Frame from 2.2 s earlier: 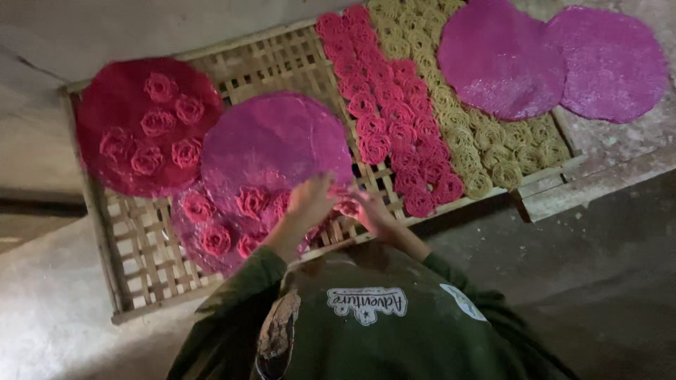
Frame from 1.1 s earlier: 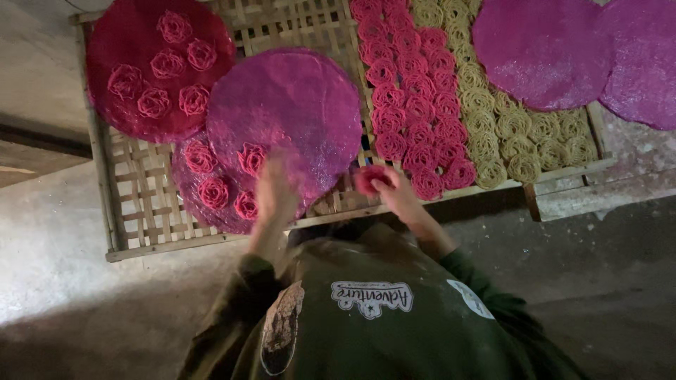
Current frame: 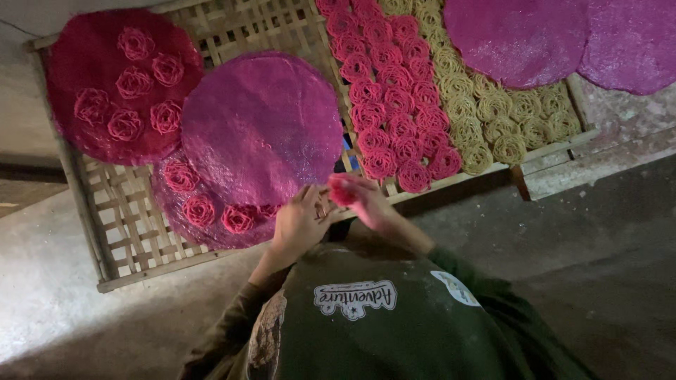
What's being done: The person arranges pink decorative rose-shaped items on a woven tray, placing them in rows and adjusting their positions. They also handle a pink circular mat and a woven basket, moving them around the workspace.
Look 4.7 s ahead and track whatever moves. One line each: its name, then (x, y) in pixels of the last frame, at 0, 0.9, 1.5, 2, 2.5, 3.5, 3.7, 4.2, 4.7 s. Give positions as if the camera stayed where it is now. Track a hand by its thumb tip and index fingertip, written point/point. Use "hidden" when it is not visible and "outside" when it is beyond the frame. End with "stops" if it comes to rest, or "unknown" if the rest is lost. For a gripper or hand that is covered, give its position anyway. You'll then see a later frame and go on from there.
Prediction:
round purple-pink mat: (262, 129) (264, 126) (268, 114) (262, 121) (374, 54) (508, 19) outside (501, 19) (501, 19)
pink rose-shaped piece: (341, 190) (384, 150) (384, 150) (384, 150) hidden hidden hidden hidden hidden
pink rose-shaped piece: hidden hidden hidden hidden (242, 76) (242, 76) (242, 76) (242, 76) (254, 89)
left hand: (329, 211)/(321, 194) (244, 203)/(235, 193) (234, 180)/(220, 170) (241, 183)/(226, 177) (212, 203)/(195, 186) (171, 206)/(150, 193) (164, 213)/(145, 200) (192, 169)/(174, 151) (220, 117)/(205, 106)
right hand: (345, 183)/(334, 178) (329, 179)/(319, 170) (329, 140)/(330, 144) (312, 172)/(308, 171) (461, 29)/(460, 25) (504, 64)/(523, 37) (591, 25)/(595, 21) (371, 70)/(372, 61) (269, 103)/(268, 96)

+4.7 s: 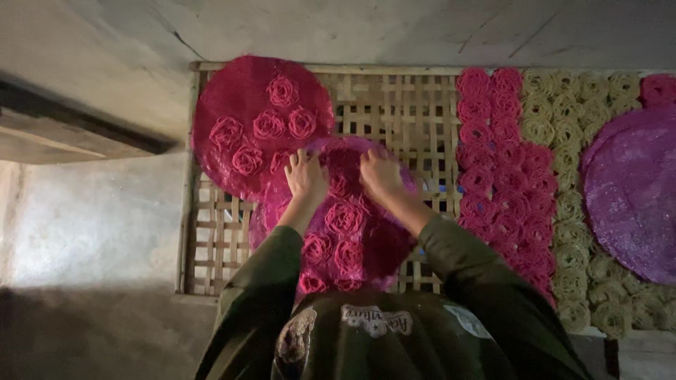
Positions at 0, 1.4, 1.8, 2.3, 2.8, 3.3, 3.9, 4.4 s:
pink rose-shaped piece: (370, 158) (441, 79) stops
pink rose-shaped piece: (330, 158) (429, 111) (440, 104) stops
pink rose-shaped piece: (338, 184) (338, 184) (330, 184) (373, 192) (439, 124) stops
pink rose-shaped piece: (299, 178) (299, 178) (299, 178) (299, 178) (299, 178) (305, 170) (433, 150) (442, 148)
pink rose-shaped piece: (376, 197) (376, 197) (376, 197) (376, 197) (376, 197) (376, 197) (376, 197) (397, 205)
left hand: (326, 168)/(316, 153) (347, 167)/(343, 152) (334, 186)/(325, 171) (370, 196)/(361, 184) (294, 189)/(277, 177) (315, 172)/(310, 163) (366, 198)/(360, 175) (395, 210)/(389, 193)
right hand: (369, 163)/(371, 157) (428, 113)/(432, 99) (403, 142)/(408, 126) (384, 185)/(375, 184) (444, 128)/(452, 106) (361, 182)/(359, 174) (432, 153)/(443, 140) (414, 194)/(410, 187)

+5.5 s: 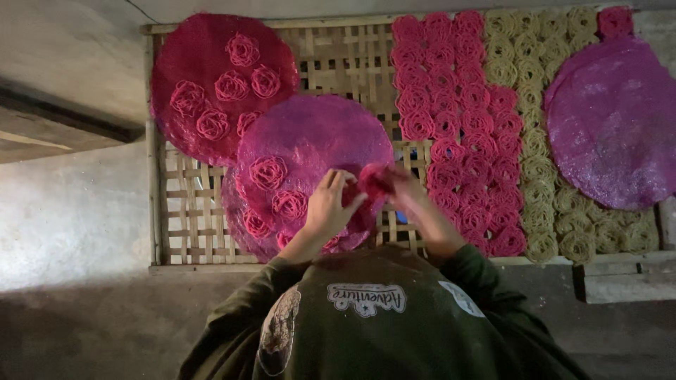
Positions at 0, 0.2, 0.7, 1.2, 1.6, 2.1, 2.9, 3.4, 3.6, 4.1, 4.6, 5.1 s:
round purple-pink mat: (315, 169) (315, 169) (315, 169) (315, 169) (315, 169) (315, 169) (315, 169) (315, 169) (315, 169) (315, 169) (318, 167) (462, 127)
pink rose-shaped piece: (373, 179) (407, 150) (416, 150) hidden hidden hidden hidden hidden hidden hidden hidden hidden
pink rose-shaped piece: (353, 193) (353, 193) (381, 206) (419, 171) (425, 176) (425, 176) hidden hidden hidden hidden hidden hidden
pink rose-shaped piece: (324, 213) (324, 213) (324, 213) (324, 213) (321, 218) (386, 198) (420, 201) (420, 201) hidden hidden hidden hidden
pink rose-shaped piece: (289, 205) (289, 205) (289, 205) (289, 205) (289, 205) (301, 201) (393, 227) (412, 229) (421, 230) hidden hidden hidden
pink rose-shaped piece: (268, 172) (268, 172) (268, 172) (268, 172) (268, 172) (268, 172) (268, 172) (278, 176) (306, 224) (422, 245) hidden hidden
left hand: (363, 197)/(351, 179) (356, 197)/(349, 176) (380, 214)/(369, 196) (300, 201)/(288, 190) (294, 217)/(290, 198) (302, 204)/(301, 183) (301, 203)/(298, 179) (277, 180)/(276, 168) (306, 219)/(310, 197) (316, 237)/(320, 220) (311, 225)/(312, 209) (307, 196)/(303, 188)
right hand: (377, 180)/(373, 173) (408, 156)/(406, 140) (391, 198)/(380, 199) (415, 176)/(428, 151) (326, 223)/(333, 207) (401, 194)/(399, 190) (399, 226)/(396, 213) (380, 223)/(395, 209) (334, 226)/(326, 214) (427, 243)/(441, 233) (387, 170)/(399, 162) (551, 117)/(551, 116)

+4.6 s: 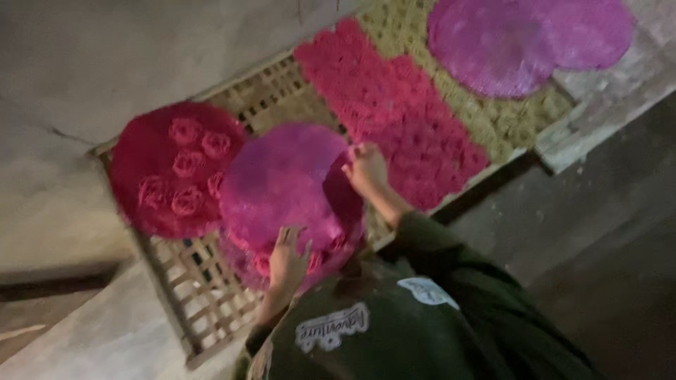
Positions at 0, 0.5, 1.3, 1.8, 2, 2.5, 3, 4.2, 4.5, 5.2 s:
round purple-pink mat: (290, 190) (381, 98) (475, 50) stops
round purple-pink mat: (280, 266) (280, 266) (284, 225) (284, 221) (283, 222) (273, 215) (244, 211) stops
pink rose-shaped piece: hidden (303, 186) (303, 186) (314, 185) (313, 187) (303, 184) (294, 182) (278, 64) stops
left hand: (310, 241)/(304, 227) (294, 222)/(287, 217) (231, 258)/(205, 262) (235, 253)/(214, 251) (237, 245)/(226, 242) (221, 228)/(222, 226) (299, 233)/(286, 216) (268, 181)/(258, 167) (276, 186)/(272, 175) (266, 188)/(269, 182)
right hand: (348, 167)/(353, 155) (440, 61)/(439, 61) (353, 147)/(349, 138) (321, 186)/(325, 180) (316, 192)/(319, 184) (337, 197)/(322, 185) (301, 171)/(296, 166) (269, 169)/(263, 156) (276, 170)/(270, 154) (277, 185)/(264, 158)

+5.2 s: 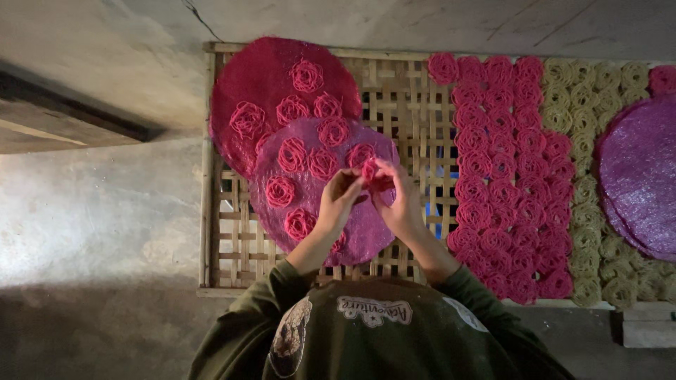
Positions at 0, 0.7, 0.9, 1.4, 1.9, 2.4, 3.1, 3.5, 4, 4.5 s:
pink rose-shaped piece: (371, 174) (364, 191) (358, 194) (363, 198) (375, 198) (379, 202) (423, 99) (437, 92) stops
pink rose-shaped piece: (333, 132) (333, 132) (333, 132) (333, 132) (333, 132) (333, 132) (333, 132) (333, 132) (332, 126) (425, 118)
pink rose-shaped piece: (354, 186) (343, 200) (340, 198) (334, 197) stops
left hand: (356, 180)/(361, 176) (345, 205)/(341, 191) (342, 205)/(337, 189) (352, 205)/(350, 196) (360, 203)/(363, 198) (361, 197)/(367, 198) (351, 177)/(354, 167) (331, 169)/(331, 160) (334, 131)/(327, 124) (361, 163)/(353, 138)
right hand: (371, 188)/(378, 160) (383, 207)/(380, 192) (380, 192)/(364, 186) (368, 196)/(363, 200) (374, 201)/(381, 180) (394, 195)/(397, 175) (426, 100)/(434, 85) (440, 95)/(449, 71) (368, 154)/(370, 142) (426, 119)/(430, 109)

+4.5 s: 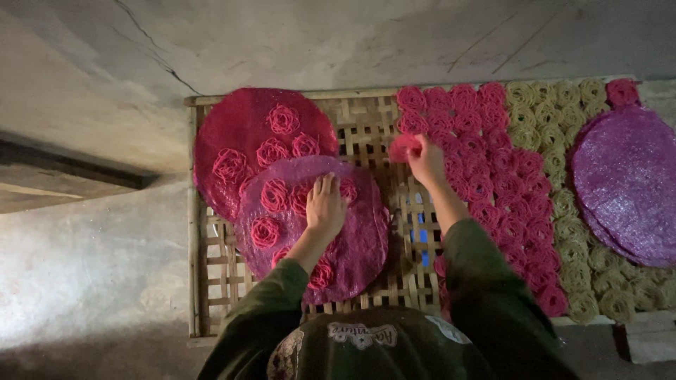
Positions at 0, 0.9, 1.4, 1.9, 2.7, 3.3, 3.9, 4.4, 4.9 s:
pink rose-shaped piece: (344, 191) (412, 171) (420, 167) (420, 167) (420, 167) (420, 167) (420, 167) hidden hidden
pink rose-shaped piece: (303, 199) (303, 199) (308, 200) (413, 194) (423, 190) (423, 190) (423, 190) hidden hidden
pink rose-shaped piece: (322, 234) (322, 234) (322, 234) (326, 234) (378, 242) (424, 209) (426, 211) hidden hidden
pink rose-shaped piece: (275, 195) (275, 195) (275, 195) (275, 195) (275, 195) (278, 192) (418, 238) (431, 231) (431, 231)
pink rose-shaped piece: (319, 273) (319, 273) (319, 273) (319, 273) (319, 273) (319, 273) (319, 273) (326, 284) (418, 269)
left hand: (347, 197)/(337, 174) (322, 200)/(309, 181) (315, 200)/(308, 197) (328, 236)/(320, 214) (336, 242)/(329, 230) (282, 189)/(272, 187) (321, 278)/(325, 253) (332, 286)/(332, 273) (291, 270)/(279, 243)
right hand: (407, 149)/(409, 139) (412, 173)/(416, 157) (371, 206)/(371, 192) (414, 196)/(420, 187) (387, 240)/(383, 228) (424, 211)/(436, 196) (417, 238)/(421, 227) (410, 252)/(412, 244) (418, 264)/(425, 245)

